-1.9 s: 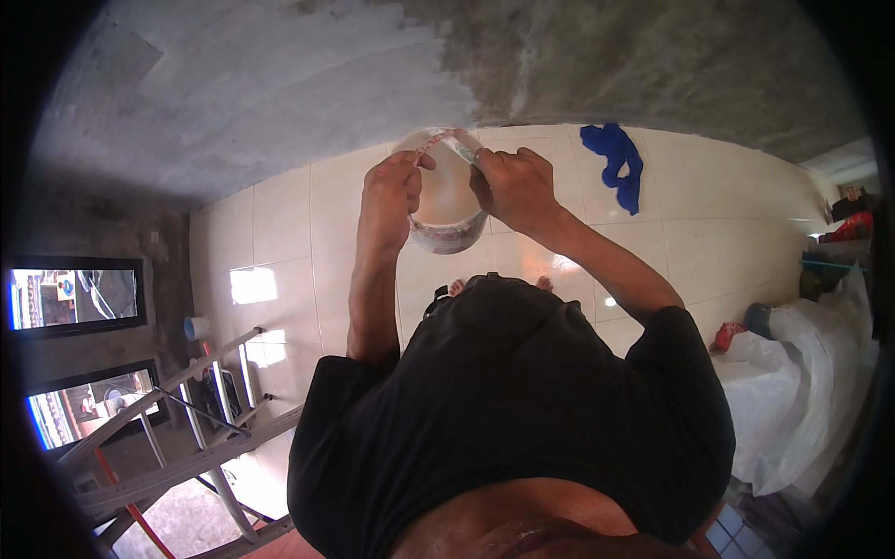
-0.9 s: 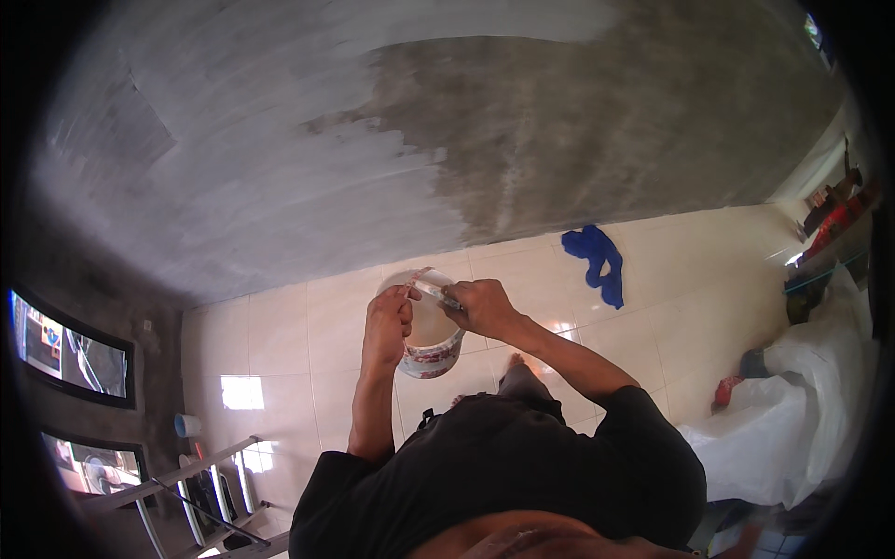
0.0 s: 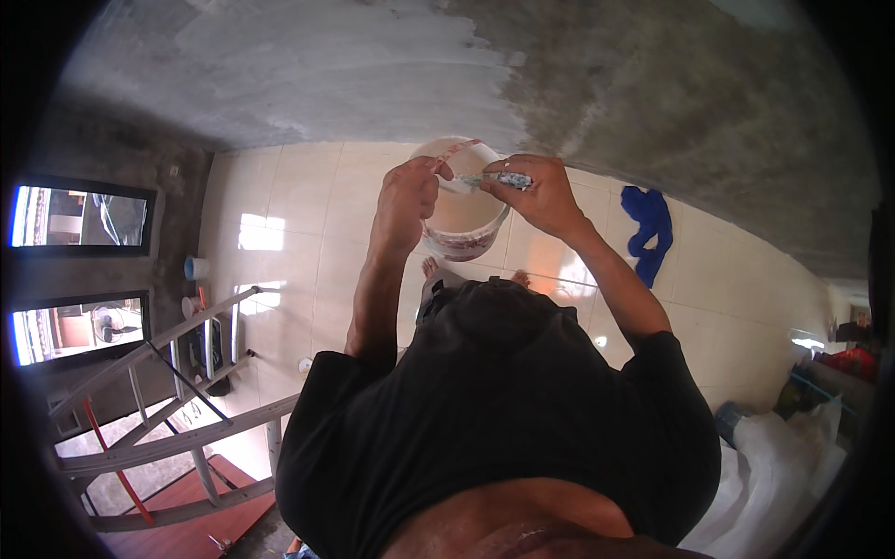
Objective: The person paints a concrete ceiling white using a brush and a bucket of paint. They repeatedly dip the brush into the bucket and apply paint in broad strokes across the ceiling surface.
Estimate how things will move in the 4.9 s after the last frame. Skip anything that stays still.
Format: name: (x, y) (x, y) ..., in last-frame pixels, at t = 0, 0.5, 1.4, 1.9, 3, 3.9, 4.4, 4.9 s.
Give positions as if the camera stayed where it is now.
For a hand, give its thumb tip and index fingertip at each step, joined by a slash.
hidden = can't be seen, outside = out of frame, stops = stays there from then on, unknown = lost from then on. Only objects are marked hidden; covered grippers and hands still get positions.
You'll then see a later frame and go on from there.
white paint bucket with red label: (460, 203) (441, 166) (423, 145) stops
paintbrush: (484, 180) (482, 151) (465, 117) (459, 135) (453, 137) (447, 136) (463, 117) (487, 123)
left hand: (426, 166)/(443, 178) (422, 131)/(438, 143) (406, 107)/(424, 118) (411, 103)/(425, 115) (405, 104)/(420, 116) (401, 110)/(414, 117) (397, 109)/(411, 118) (381, 105)/(393, 116)
right hand: (489, 188)/(490, 174) (484, 161)/(488, 149) (465, 131)/(473, 122) (461, 133)/(462, 129) (463, 131)/(463, 128) (455, 130)/(455, 128) (460, 127)/(467, 117) (511, 126)/(512, 117)

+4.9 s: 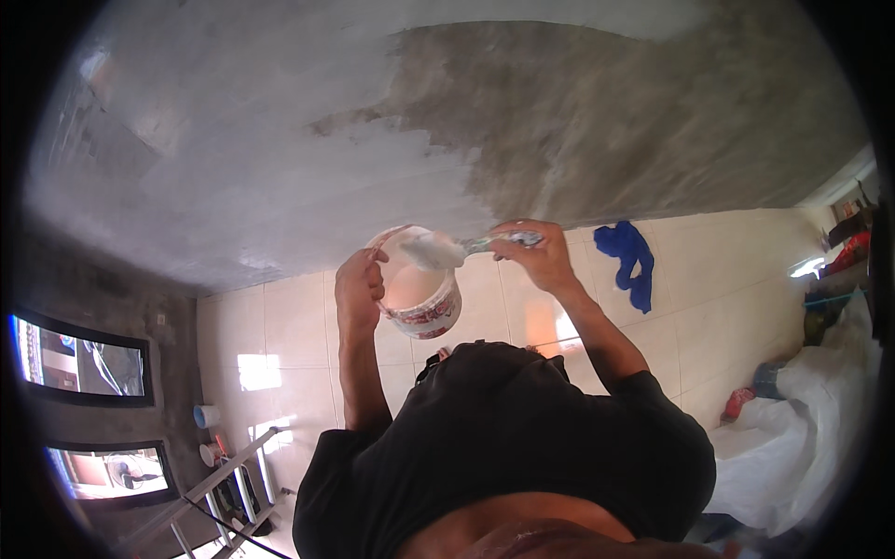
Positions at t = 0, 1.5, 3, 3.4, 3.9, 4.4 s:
white paint bucket with red label: (417, 285) (398, 305) (393, 297) (396, 290) stops
paintbrush: (473, 246) (468, 55) (606, 55) (671, 65) (577, 37) (706, 71)
left hand: (368, 251)/(382, 259) (340, 291)/(353, 293) (323, 280)/(334, 282) (322, 275)/(335, 278) stops
right hand: (496, 243)/(493, 232) (459, 75)/(467, 66) (617, 68)/(620, 68) (661, 71)/(665, 75) (587, 54)/(592, 50) (700, 75)/(705, 80)

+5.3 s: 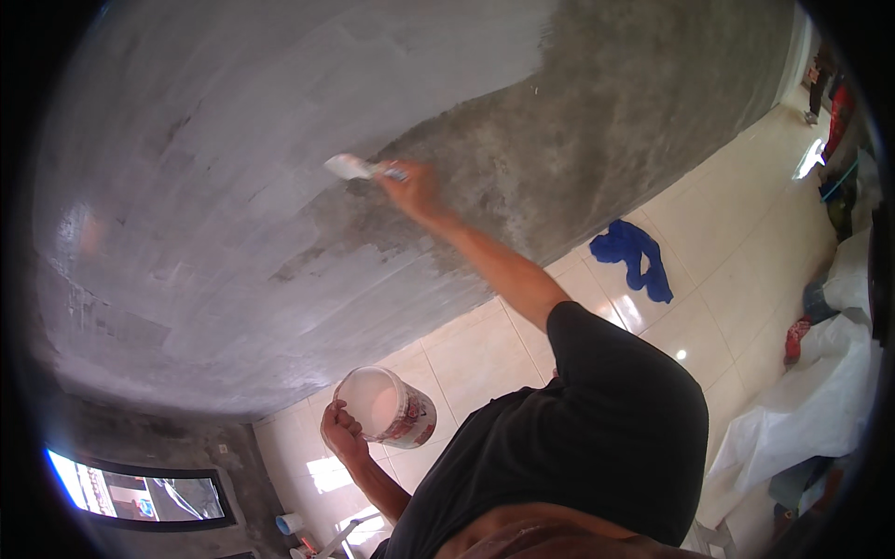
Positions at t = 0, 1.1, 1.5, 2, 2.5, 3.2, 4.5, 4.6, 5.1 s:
paintbrush: (368, 169) (464, 136) (444, 155) (576, 94) (440, 146) (516, 119) (506, 136) (484, 142) (366, 228)
left hand: (330, 407)/(340, 407) (331, 408)/(339, 408) (333, 410)/(342, 410) (329, 415)/(338, 414) (334, 410)/(344, 409) (336, 414)/(346, 413) (348, 418)/(358, 418) stops
right hand: (379, 178)/(384, 168) (460, 157)/(468, 150) (460, 164)/(465, 155) (585, 103)/(592, 103) (438, 170)/(444, 163) (517, 135)/(525, 133) (504, 148)/(513, 145) (481, 159)/(489, 154) (377, 241)/(380, 232)

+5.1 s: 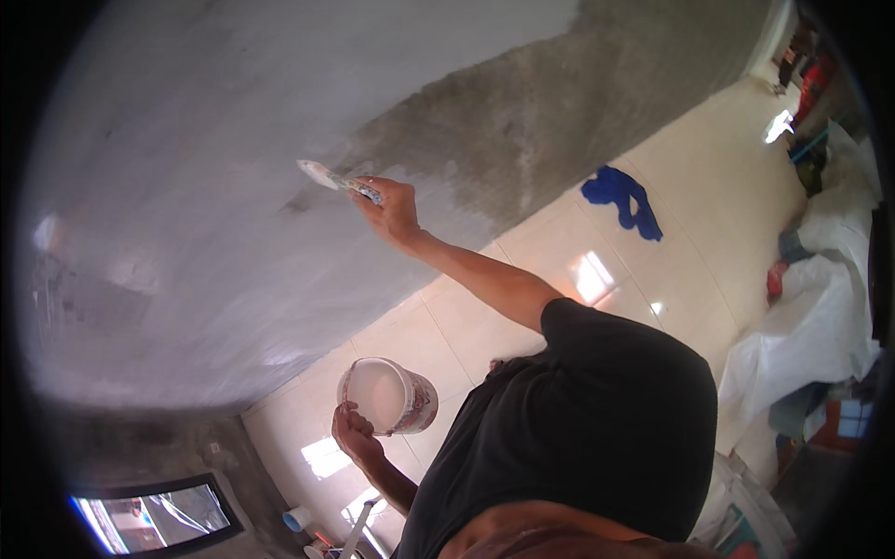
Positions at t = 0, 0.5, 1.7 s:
white paint bucket with red label: (390, 397) (399, 388) (576, 336)
paintbrush: (340, 182) (457, 295) (530, 209)
left hand: (340, 409)/(353, 407) (350, 395)/(366, 399) (588, 323)/(592, 327)
right hand: (355, 196)/(357, 185) (501, 303)/(486, 305) (593, 272)/(593, 274)

